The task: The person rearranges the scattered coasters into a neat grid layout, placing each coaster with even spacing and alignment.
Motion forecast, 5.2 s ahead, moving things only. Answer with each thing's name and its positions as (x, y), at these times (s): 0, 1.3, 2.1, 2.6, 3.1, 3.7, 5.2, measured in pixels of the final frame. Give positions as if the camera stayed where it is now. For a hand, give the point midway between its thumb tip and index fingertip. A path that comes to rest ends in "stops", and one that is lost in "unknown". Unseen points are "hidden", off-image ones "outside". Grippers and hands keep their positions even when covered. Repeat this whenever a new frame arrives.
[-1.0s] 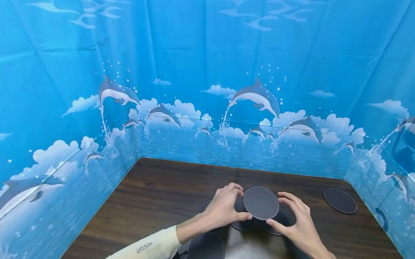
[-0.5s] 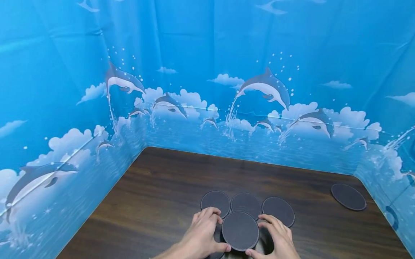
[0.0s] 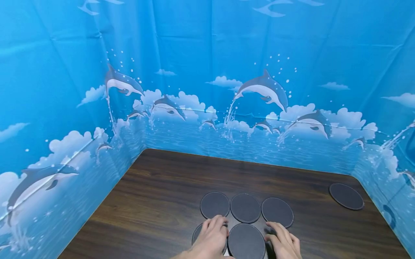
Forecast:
round dark gray coaster: (246, 242) (248, 246) (254, 248) stops
left hand: (227, 251) (228, 250) (234, 238) (274, 204) (306, 190) (315, 188) (324, 197)
right hand: (255, 250) (255, 252) (271, 239) (317, 216) (344, 217) (352, 211) (345, 206)

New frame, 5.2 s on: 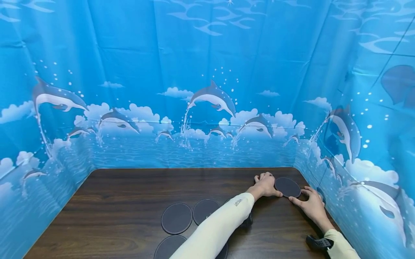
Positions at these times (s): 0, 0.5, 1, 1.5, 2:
round dark gray coaster: (287, 187) (286, 184) (277, 185) (255, 206) hidden
left hand: (274, 189) (272, 186) (263, 188) (238, 212) unknown
right hand: (290, 194) (289, 190) (282, 192) (262, 213) unknown

